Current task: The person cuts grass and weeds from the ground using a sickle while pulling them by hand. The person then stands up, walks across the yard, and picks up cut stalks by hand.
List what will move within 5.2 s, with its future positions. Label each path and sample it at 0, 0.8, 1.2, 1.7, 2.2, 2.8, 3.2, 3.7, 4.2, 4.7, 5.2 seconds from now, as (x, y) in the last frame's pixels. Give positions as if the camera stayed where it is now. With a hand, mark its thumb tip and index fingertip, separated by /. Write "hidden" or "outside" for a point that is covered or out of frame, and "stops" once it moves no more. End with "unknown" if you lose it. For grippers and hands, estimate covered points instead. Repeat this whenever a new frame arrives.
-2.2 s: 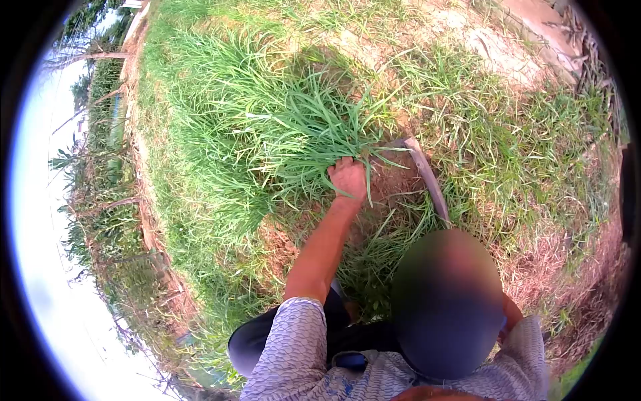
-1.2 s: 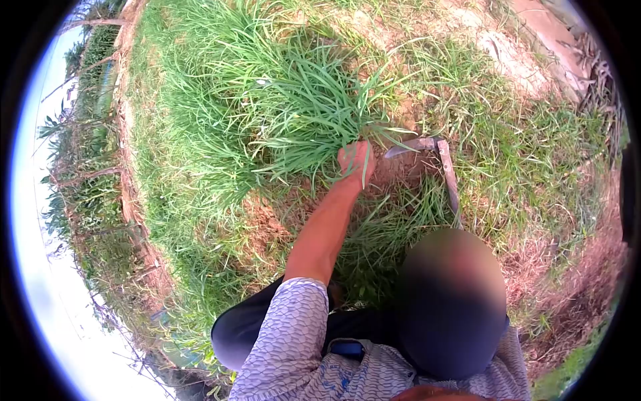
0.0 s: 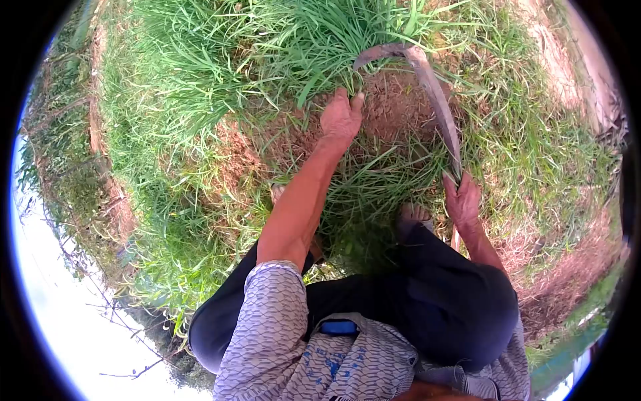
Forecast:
sickle with wooden handle: (441, 108) (446, 139) (426, 71) (420, 103) (380, 66) (390, 90) (359, 66) (381, 102) (357, 72) (376, 84) (362, 105)
left hand: (362, 98)/(343, 96) (339, 83)/(330, 75) (319, 99)/(323, 110) (324, 109)/(315, 104) (339, 115)/(331, 110) (407, 112)/(396, 124) (379, 81)/(373, 94) (408, 127)/(397, 137) (379, 90)/(370, 98) (398, 111)/(387, 114) (384, 121)/(372, 124)
right hand: (444, 177)/(456, 170) (452, 207)/(462, 207) (430, 138)/(445, 142) (431, 170)/(443, 173) (387, 113)/(405, 117) (404, 148)/(413, 149) (379, 120)/(392, 127) (407, 165)/(414, 168) (374, 123)/(384, 134) (397, 151)/(400, 150) (387, 154)/(393, 161)

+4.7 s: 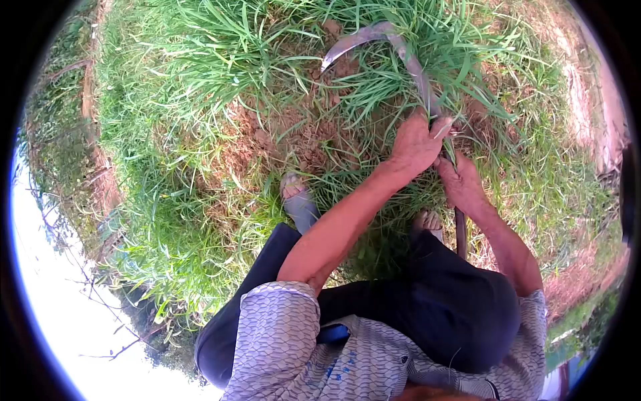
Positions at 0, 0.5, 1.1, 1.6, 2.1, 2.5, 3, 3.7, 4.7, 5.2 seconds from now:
sickle with wooden handle: (425, 88) (400, 106) (390, 97) (397, 110) (440, 105) (439, 108) (471, 119) (504, 121) (486, 143) (478, 166)
left hand: (444, 122)/(428, 122) (422, 127)/(404, 127) (408, 118)/(394, 120) (423, 140)/(406, 140) (299, 95)/(290, 74) (313, 116)/(307, 114) (335, 116)/(338, 90) (330, 35)/(310, 19) (304, 23)/(310, 15) (314, 4)/(318, 2)
right hand: (435, 163)/(436, 161) (420, 162)/(423, 170) (407, 150)/(411, 156) (419, 177)/(423, 176) (443, 171)/(451, 172) (438, 173)/(446, 175) (468, 189)/(479, 192) (464, 191)/(469, 196) (452, 219)/(463, 223) (444, 238)/(457, 240)

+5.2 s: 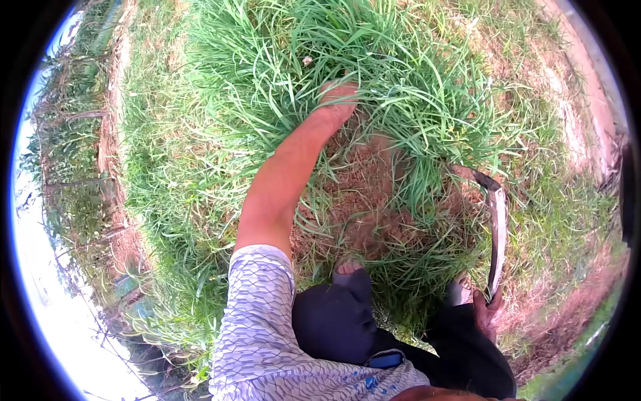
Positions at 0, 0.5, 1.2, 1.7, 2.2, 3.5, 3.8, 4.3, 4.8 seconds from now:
sickle with wooden handle: (499, 229) (486, 238) (478, 240) (485, 243) (502, 245) (507, 240) (506, 243) (504, 250) (501, 250)
left hand: (354, 100)/(356, 95) (345, 84)/(339, 80) (319, 85)/(318, 75) (326, 104)/(328, 97) (439, 173)/(427, 140) (388, 67)/(398, 71) (446, 124)/(436, 123) (387, 198)/(385, 186) (362, 235)/(360, 229)
right hand: (477, 292)/(487, 292) (472, 301)/(482, 296) (470, 300)/(480, 303) (472, 299)/(482, 299) (474, 298)/(481, 298) (474, 299)/(478, 302) (472, 297)/(475, 302) (465, 304)/(469, 305) (476, 308)/(483, 308)

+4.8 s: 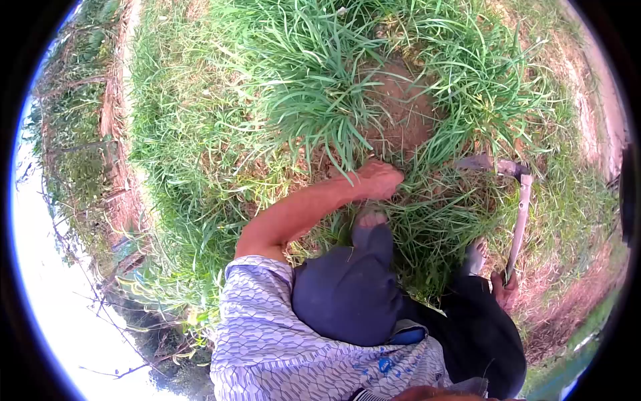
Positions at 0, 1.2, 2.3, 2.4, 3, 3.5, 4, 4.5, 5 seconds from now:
sickle with wooden handle: (522, 216) (450, 131) (377, 97) (367, 94) (361, 102) (343, 108) (351, 117) (363, 141) (358, 146)
left hand: (390, 183)/(387, 178) (335, 121)/(329, 114) (298, 97)/(299, 100) (291, 95)/(294, 100) (308, 163)/(309, 165) (272, 124)/(268, 108) (306, 186)/(306, 170) (279, 175)/(276, 175) (281, 179)/(277, 174)
right hand: (496, 273)/(502, 275) (449, 212)/(460, 209) (404, 167)/(420, 165) (392, 158)/(407, 156) (386, 157)/(400, 157) (361, 153)/(373, 154) (378, 172)/(391, 169) (394, 192)/(407, 189) (382, 191)/(395, 190)

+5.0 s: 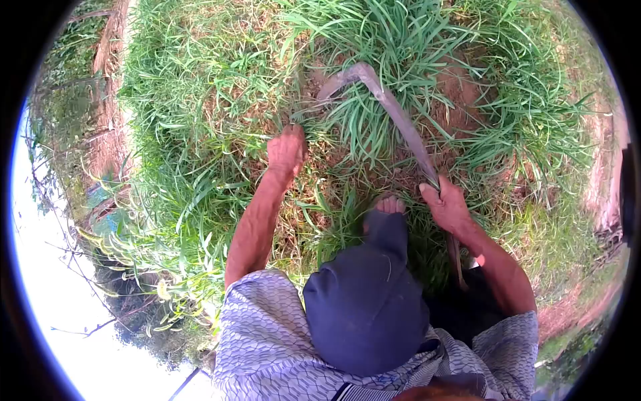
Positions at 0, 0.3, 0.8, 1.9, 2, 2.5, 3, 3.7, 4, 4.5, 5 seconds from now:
sickle with wooden handle: (406, 128) (404, 142) (395, 148) (365, 120) (367, 118) (458, 155) (517, 202) (526, 216) (547, 234) (589, 254) (574, 220)
handful of weeds: (294, 119) (290, 125) (281, 168) (263, 151) (265, 167) hidden hidden hidden hidden hidden hidden
left hand: (301, 141)/(296, 135) (297, 146)/(293, 140) (285, 190)/(288, 181) (271, 173)/(270, 169) (269, 188)/(269, 183) (423, 125)/(427, 115) (473, 146)/(479, 134) (482, 159)/(485, 141) (429, 170)/(429, 147) (425, 211)/(421, 184) (525, 286)/(524, 258)
right hand: (423, 184)/(432, 184) (425, 193)/(430, 189) (423, 197)/(429, 196) (391, 167)/(405, 168) (385, 162)/(399, 167) (482, 214)/(484, 210) (505, 266)/(510, 258) (511, 270)/(513, 261) (511, 296)/(505, 294) (568, 270)/(559, 272) (544, 258)/(534, 258)

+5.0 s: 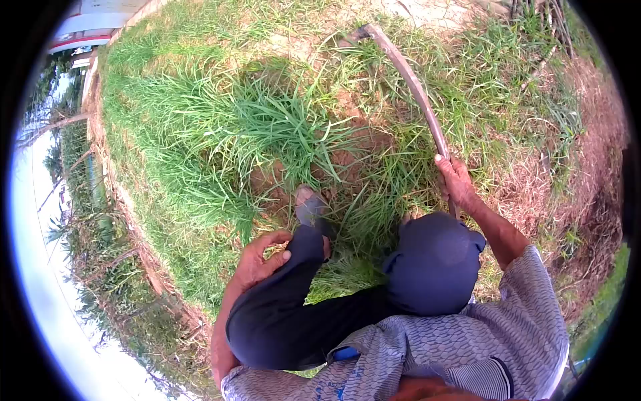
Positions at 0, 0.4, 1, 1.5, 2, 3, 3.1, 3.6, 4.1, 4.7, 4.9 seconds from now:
sickle with wooden handle: (417, 90) (411, 111) (420, 107) (392, 101) (408, 109) (312, 86) (305, 86) (342, 103) (357, 88) (418, 146) (434, 123)
left hand: (294, 259)/(295, 241) (348, 116)/(341, 94) (335, 115)/(333, 106) (309, 110)/(308, 111) (307, 134)/(308, 131) (274, 103)/(271, 93) (265, 98)/(258, 87) (263, 109)/(262, 109) (305, 124)/(297, 113) (318, 109)/(301, 88) (340, 115)/(314, 95)
right hand: (438, 159)/(438, 169) (424, 175)/(427, 181) (431, 187)/(438, 195) (407, 170)/(416, 175) (421, 178)/(427, 190) (337, 118)/(352, 122) (331, 116)/(346, 119) (375, 144)/(390, 149) (386, 134)/(401, 138) (445, 208)/(452, 213) (445, 195)/(450, 204)

